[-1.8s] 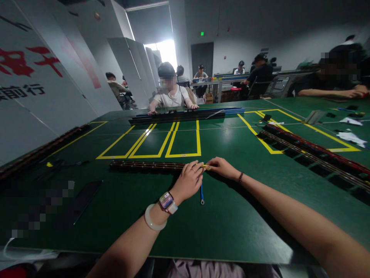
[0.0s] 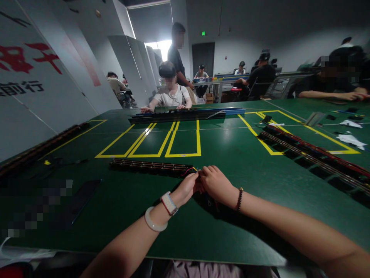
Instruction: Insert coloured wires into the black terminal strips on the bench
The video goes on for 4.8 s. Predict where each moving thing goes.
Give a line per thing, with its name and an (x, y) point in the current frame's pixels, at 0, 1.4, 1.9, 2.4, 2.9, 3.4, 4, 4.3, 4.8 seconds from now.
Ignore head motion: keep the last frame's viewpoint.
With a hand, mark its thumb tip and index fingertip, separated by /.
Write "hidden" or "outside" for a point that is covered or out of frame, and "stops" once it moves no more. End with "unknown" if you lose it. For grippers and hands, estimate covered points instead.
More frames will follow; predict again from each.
blue wire with ring terminal: hidden (202, 190) (203, 193) (203, 193) (203, 192) (193, 189) (201, 191) stops
yellow wire with ring terminal: (195, 170) (202, 162) (200, 164) (210, 168) (219, 171) (202, 165) stops
green and yellow wire with ring terminal: hidden (201, 185) (205, 187) (177, 163) (177, 165) (177, 168) (177, 169) (174, 170) (195, 158)
left hand: (200, 173)/(202, 177) (202, 171)/(207, 176) (199, 173)/(202, 178) (201, 180)/(204, 183) (203, 180)/(204, 182) (202, 175)/(201, 184) (198, 173)/(195, 174) (192, 169)/(188, 168) (199, 174)/(203, 163)
right hand: (202, 180)/(201, 179) (207, 163)/(212, 164) (206, 178)/(199, 177) (184, 166)/(186, 166) (184, 167)/(184, 165) (207, 167)/(207, 169) stops

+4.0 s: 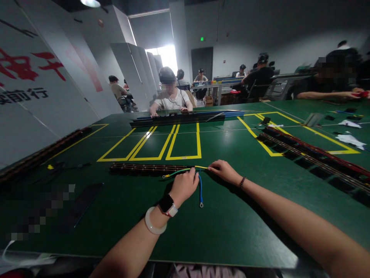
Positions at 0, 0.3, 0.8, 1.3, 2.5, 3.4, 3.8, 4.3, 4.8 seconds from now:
blue wire with ring terminal: (201, 189) (201, 189) (201, 189) (201, 189) hidden (204, 196) stops
yellow wire with ring terminal: (203, 168) (203, 167) (204, 168) (202, 168) (195, 172) (204, 166) (203, 166) (202, 167) (210, 169)
green and yellow wire with ring terminal: (178, 171) (175, 173) (195, 160) (212, 180) hidden (202, 191) (203, 189) (207, 190) (181, 161)
left hand: (199, 175)/(196, 177) (193, 172)/(189, 170) (200, 176)/(203, 165) (205, 182)/(206, 183) (202, 174)/(204, 181) (203, 174)/(204, 183) (202, 174)/(207, 182) (200, 173)/(206, 183) (204, 178)/(205, 183)
right hand: (208, 169)/(208, 171) (208, 169)/(208, 171) (208, 169)/(208, 171) (206, 172)/(207, 173) (202, 182)/(203, 180) (209, 168)/(218, 173) (209, 166)/(214, 168) (207, 183)/(200, 184) (188, 166)/(186, 163)

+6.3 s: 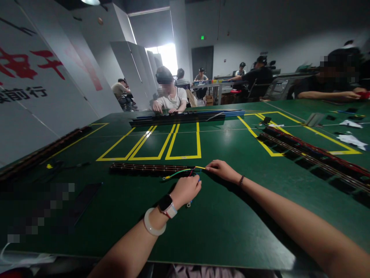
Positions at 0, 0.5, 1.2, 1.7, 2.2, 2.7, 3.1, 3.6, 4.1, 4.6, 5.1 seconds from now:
blue wire with ring terminal: (198, 184) (203, 191) (203, 191) (203, 191) (206, 188) (198, 175) (195, 175) (195, 175) (204, 190) (203, 194) (204, 195)
green and yellow wire with ring terminal: (179, 171) (170, 177) (186, 157) (213, 179) (216, 183) hidden hidden hidden (207, 193) (202, 188) (207, 191)
red wire with ring terminal: hidden hidden hidden hidden (193, 169) (189, 171) (189, 172) (189, 173) (212, 195) (194, 171) (202, 195)
left hand: (202, 182)/(198, 185) (191, 171)/(186, 167) (198, 175)/(198, 165) (200, 181)/(202, 182) (202, 179)/(203, 180) (205, 176)/(206, 182) stops
right hand: (206, 169)/(206, 170) (206, 169)/(206, 171) (206, 169)/(205, 171) (206, 170)/(205, 171) (202, 179)/(207, 178) (202, 179)/(205, 180) (203, 182)/(202, 180) (203, 183)/(207, 183) (206, 182)/(215, 190) (208, 166)/(218, 170) (206, 177)/(204, 175)

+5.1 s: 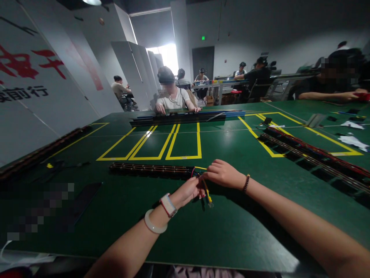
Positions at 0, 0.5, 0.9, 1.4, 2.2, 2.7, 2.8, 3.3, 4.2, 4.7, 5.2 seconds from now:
blue wire with ring terminal: (204, 195) (205, 196) (205, 196) (206, 196) (206, 197) (206, 197) (206, 195) (195, 194) (202, 191) stops
yellow wire with ring terminal: (202, 168) (201, 168) (202, 168) (203, 169) (220, 173) (210, 171) (208, 170) (200, 168) (199, 169) stops
green and yellow wire with ring terminal: (207, 192) (212, 191) (213, 191) (214, 184) (174, 168) (175, 171) (176, 170) (176, 170) (173, 171) (173, 172) (194, 158)
left hand: (204, 177)/(206, 182) (201, 176)/(205, 182) (201, 176)/(205, 183) (202, 177)/(205, 183) (205, 184)/(207, 190) (205, 182)/(207, 185) (205, 181)/(206, 183) (203, 178)/(203, 188) (192, 172)/(189, 169) (189, 172)/(187, 170) (199, 177)/(201, 165)
right hand: (206, 178)/(204, 176) (208, 182)/(203, 181) (209, 184)/(204, 182) (209, 182)/(203, 180) (179, 168)/(183, 170) (185, 169)/(184, 163) (190, 167)/(188, 161) (204, 170)/(205, 171) stops

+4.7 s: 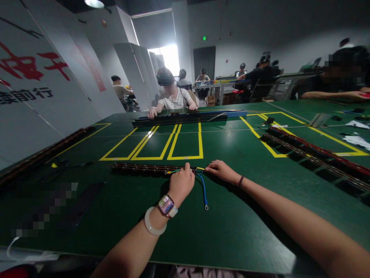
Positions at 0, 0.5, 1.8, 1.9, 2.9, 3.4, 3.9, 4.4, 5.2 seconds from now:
green and yellow wire with ring terminal: (175, 171) (196, 158) (213, 181) (213, 181) (215, 185) (213, 193) (204, 191) (204, 190) (208, 191)
red wire with ring terminal: hidden hidden (195, 171) (195, 171) (220, 184) (218, 190) (196, 172) stops
left hand: (191, 172)/(189, 170) (201, 177)/(204, 165) (205, 182)/(200, 183) (205, 182)/(200, 183) (206, 178)/(208, 180) (204, 177)/(205, 180) (206, 177)/(206, 183) (206, 176)/(210, 183) (201, 177)/(204, 184)
right hand: (206, 170)/(206, 172) (205, 170)/(206, 172) (205, 170)/(206, 173) (205, 170)/(206, 173) (204, 172)/(204, 175) (204, 177)/(203, 178) (208, 168)/(212, 170) (208, 168)/(208, 168) (210, 180)/(201, 181)

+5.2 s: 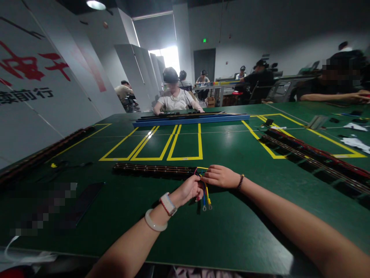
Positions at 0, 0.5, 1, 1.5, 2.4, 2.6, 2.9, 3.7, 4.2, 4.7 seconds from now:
blue wire with ring terminal: (204, 196) (205, 195) (205, 195) (198, 192) (203, 193) (203, 193) (203, 193) (203, 193) (203, 193) hidden
yellow wire with ring terminal: (203, 168) (224, 175) (224, 175) (200, 168) (199, 170) (199, 170) (199, 169) hidden hidden hidden
green and yellow wire with ring terminal: (207, 192) (183, 165) (180, 170) (180, 172) (172, 177) (171, 177) (170, 178) (206, 172) (215, 186) hidden
left hand: (200, 178)/(203, 184) (205, 184)/(207, 188) (204, 185)/(206, 188) (206, 180)/(206, 188) (197, 175)/(194, 172) (195, 174)/(192, 172) (194, 173)/(190, 173) (205, 181)/(210, 175) (207, 185)/(211, 182) (215, 197)/(216, 194)
right hand: (209, 181)/(201, 182) (192, 170)/(193, 170) (187, 171)/(190, 171) (203, 166)/(203, 166) (202, 170)/(204, 173) (202, 170)/(205, 173) (202, 170)/(205, 173) (202, 170)/(203, 171) (202, 164)/(201, 166) (188, 180)/(191, 169)

